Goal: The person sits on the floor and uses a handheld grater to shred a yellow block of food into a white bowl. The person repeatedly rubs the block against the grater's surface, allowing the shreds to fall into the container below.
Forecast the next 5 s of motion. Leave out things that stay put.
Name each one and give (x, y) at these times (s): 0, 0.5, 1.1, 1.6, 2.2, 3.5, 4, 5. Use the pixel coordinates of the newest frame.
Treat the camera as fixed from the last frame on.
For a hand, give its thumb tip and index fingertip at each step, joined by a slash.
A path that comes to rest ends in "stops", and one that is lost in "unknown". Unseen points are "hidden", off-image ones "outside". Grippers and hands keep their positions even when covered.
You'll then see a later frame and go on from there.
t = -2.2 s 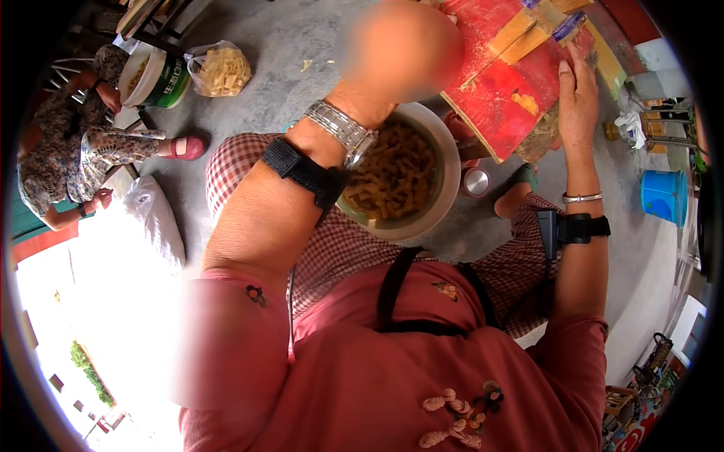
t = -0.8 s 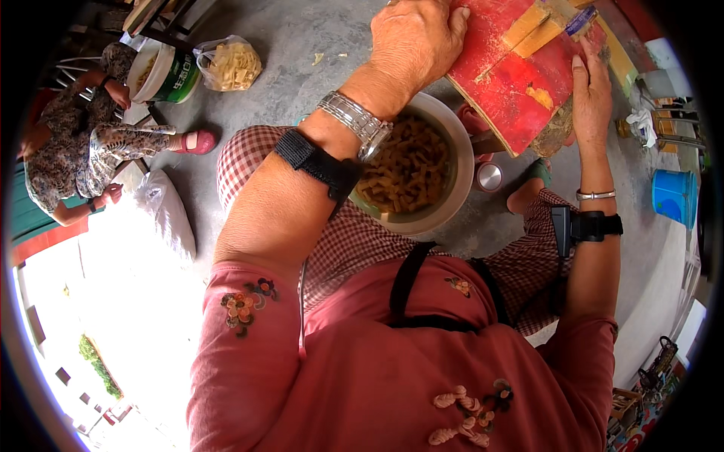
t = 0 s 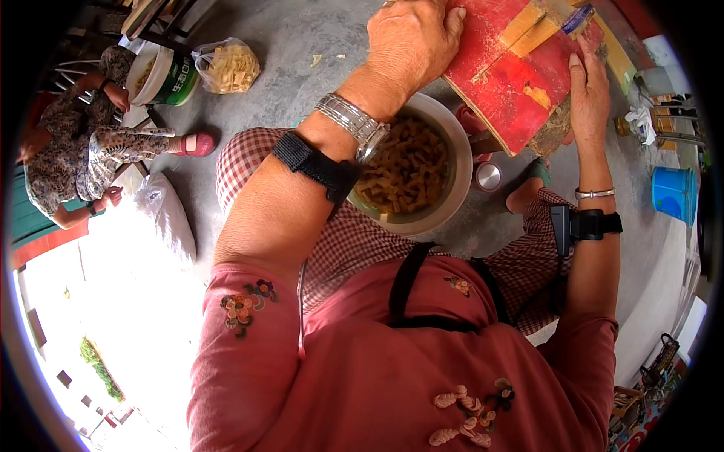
left hand: (458, 8)/outside (459, 8)/outside (459, 9)/(444, 1) (458, 8)/outside (454, 15)/outside (443, 23)/(428, 3) (435, 26)/(422, 4) (425, 20)/(414, 1)
right hand: (574, 58)/(579, 34) (574, 57)/(580, 35) (574, 57)/(579, 35) (574, 56)/(578, 35) (569, 57)/(574, 37) (567, 65)/(578, 45) (565, 67)/(576, 46) (557, 57)/(570, 39)

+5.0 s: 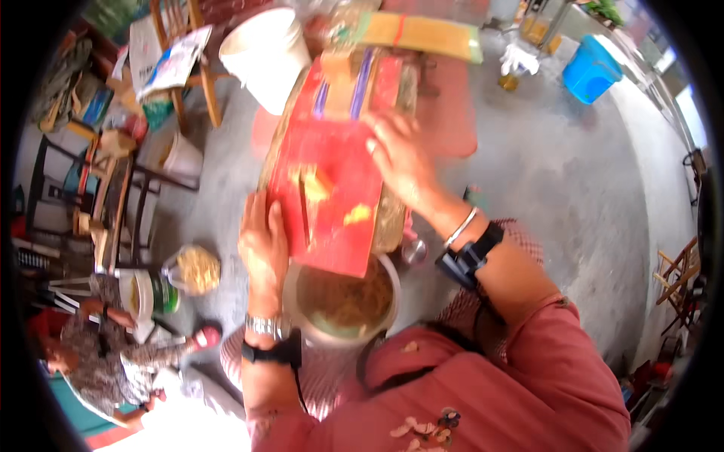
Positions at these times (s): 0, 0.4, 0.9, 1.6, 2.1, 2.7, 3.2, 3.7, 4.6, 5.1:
left hand: (274, 206)/(261, 192) (279, 198)/(268, 184) (278, 199)/(266, 187) (281, 196)/(264, 183) (281, 197)/(268, 185) (282, 198)/(266, 186) (280, 199)/(265, 187) (282, 201)/(267, 188) (284, 201)/(266, 187) (310, 202)/(276, 168)
right hand: (371, 143)/(369, 116) (377, 137)/(372, 113) stops

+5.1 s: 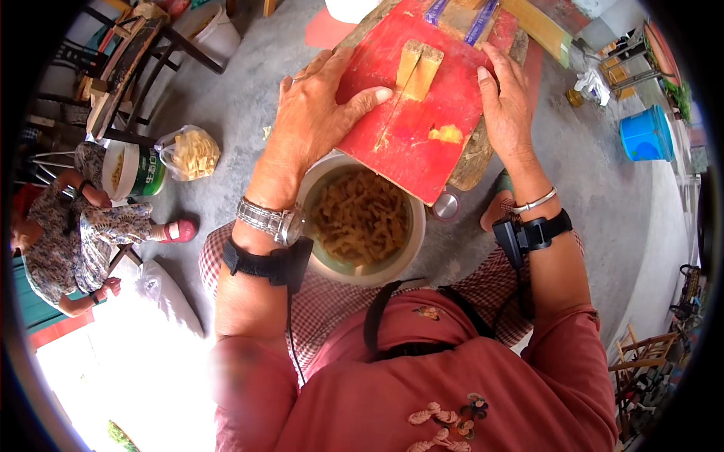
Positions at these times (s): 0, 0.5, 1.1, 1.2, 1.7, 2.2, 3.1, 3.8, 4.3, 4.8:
left hand: (387, 96)/(356, 48) (401, 112)/(361, 43) (352, 63)/(353, 40) (345, 63)/(348, 40) (373, 113)/(377, 82) (387, 132)/(376, 83) (349, 94)/(322, 47) (298, 44)/(311, 51) (341, 63)/(345, 55) (347, 80)/(336, 55)

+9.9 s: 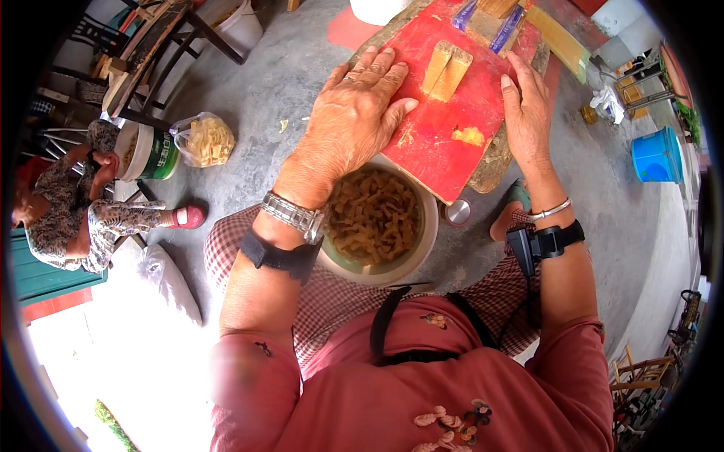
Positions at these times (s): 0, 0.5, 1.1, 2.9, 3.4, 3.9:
left hand: (410, 102)/(400, 62) (411, 99)/(401, 63) (415, 97)/(404, 61) (411, 87)/(404, 60) (409, 92)/(399, 57) (408, 93)/(399, 58)

